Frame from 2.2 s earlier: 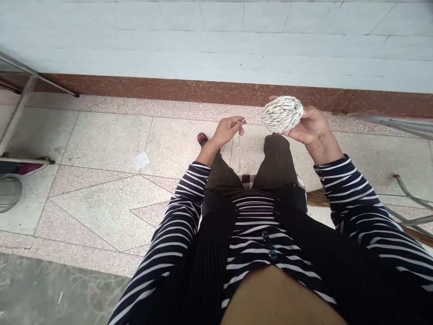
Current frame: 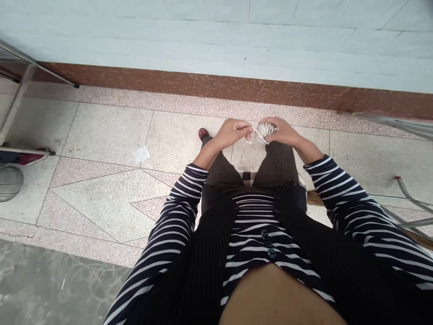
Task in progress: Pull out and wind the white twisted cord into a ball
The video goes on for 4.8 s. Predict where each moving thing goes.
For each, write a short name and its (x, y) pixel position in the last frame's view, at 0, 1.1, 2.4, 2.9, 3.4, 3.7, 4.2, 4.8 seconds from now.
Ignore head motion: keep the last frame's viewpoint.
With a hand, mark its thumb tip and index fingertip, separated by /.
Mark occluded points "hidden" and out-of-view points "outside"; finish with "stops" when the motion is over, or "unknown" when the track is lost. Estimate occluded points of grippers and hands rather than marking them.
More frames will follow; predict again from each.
ball of white twisted cord: (267, 131) (327, 94) (389, 12) outside outside (271, 100) (274, 121) (291, 93)
left hand: (253, 131)/(249, 140) (231, 137)/(234, 138) (253, 89)/(250, 100) (243, 80)/(241, 90) (243, 125)/(244, 129) (266, 123)/(266, 120) (260, 131)/(253, 138) (258, 134)/(256, 142)
right hand: (262, 143)/(255, 124) (339, 102)/(325, 63) (400, 38)/outside unknown

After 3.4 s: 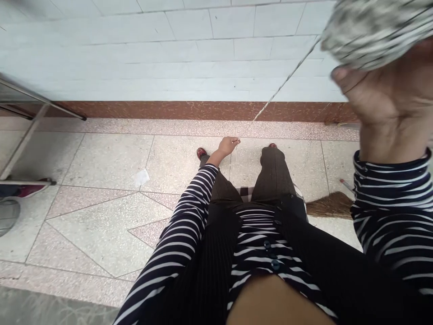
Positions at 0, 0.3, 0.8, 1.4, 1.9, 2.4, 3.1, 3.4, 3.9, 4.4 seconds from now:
ball of white twisted cord: (379, 30) (258, 120) (265, 137) (276, 113) (260, 159) (268, 150) (261, 160) (261, 159) (272, 126) (314, 95)
left hand: (238, 143)/(239, 146) (258, 140)/(258, 137) (253, 147)/(248, 155) (252, 150)/(251, 158) (251, 150)/(250, 155) (254, 156)/(253, 160) (233, 134)/(234, 143) (236, 135)/(237, 144) (256, 157)/(254, 162) (237, 162)/(238, 163)
right hand: (374, 46)/outside (261, 126)/(258, 106) (260, 146)/(263, 132) (271, 126)/(276, 108) (264, 162)/(256, 154) (274, 152)/(262, 144) (269, 165)/(251, 141) (268, 164)/(250, 139) (267, 136)/(271, 113) (306, 106)/(329, 75)

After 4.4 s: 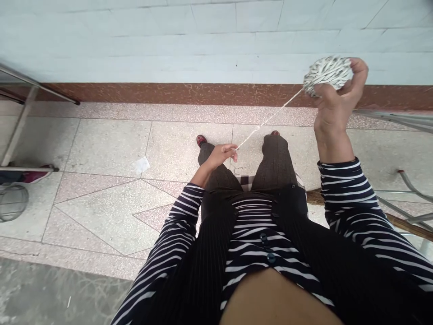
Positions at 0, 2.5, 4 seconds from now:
ball of white twisted cord: (327, 75) (276, 91) (312, 54)
left hand: (237, 151)/(238, 152) (254, 143)/(249, 153) (240, 132)/(240, 138)

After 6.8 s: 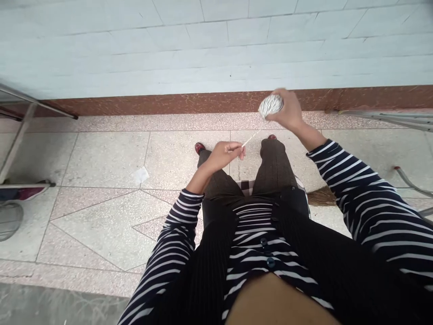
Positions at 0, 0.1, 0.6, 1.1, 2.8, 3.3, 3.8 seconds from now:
ball of white twisted cord: (271, 107) (264, 130) (268, 115) (292, 63) (261, 140) (285, 85) (259, 143)
left hand: (244, 149)/(244, 158) (239, 134)/(239, 146) (250, 121)/(247, 130) (253, 125)/(254, 131) (240, 124)/(238, 138) (255, 139)/(250, 149) unknown
right hand: (265, 119)/(270, 98) (258, 141)/(256, 124) (271, 121)/(268, 104) (279, 78)/(298, 45) unknown

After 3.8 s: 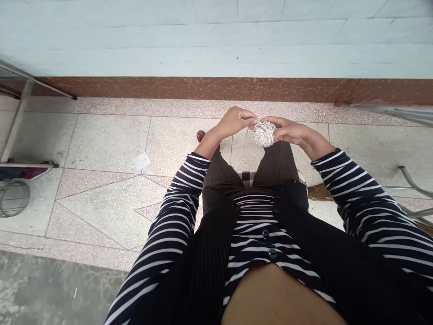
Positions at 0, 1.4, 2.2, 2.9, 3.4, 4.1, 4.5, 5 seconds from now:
ball of white twisted cord: (264, 134) (264, 131) (270, 100) (271, 143) (268, 150) (271, 118) (264, 130) (276, 111)
right hand: (268, 139)/(260, 126) (260, 145)/(253, 129) (261, 115)/(269, 88) (276, 146)/(262, 136) (274, 152)/(259, 144) (272, 128)/(269, 107) (260, 138)/(263, 123) (273, 118)/(272, 98)

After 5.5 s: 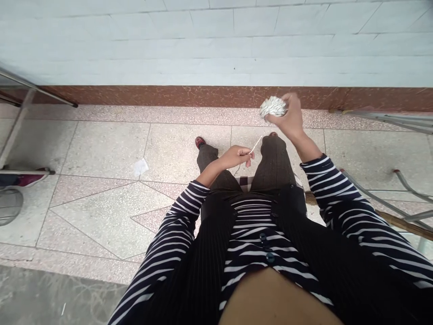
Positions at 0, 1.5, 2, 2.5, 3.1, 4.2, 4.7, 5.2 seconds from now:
ball of white twisted cord: (273, 108) (258, 154) (272, 118) (286, 104) (324, 4) (255, 134) (254, 140) (290, 102)
left hand: (251, 157)/(251, 162) (244, 137)/(240, 145) (254, 152)/(254, 154) (255, 155)/(250, 162) (233, 100)/(233, 103) (247, 121)/(247, 128) (251, 119)/(252, 124) (251, 142)/(248, 150)
right hand: (262, 122)/(274, 107) (262, 158)/(258, 146) (272, 124)/(270, 106) unknown

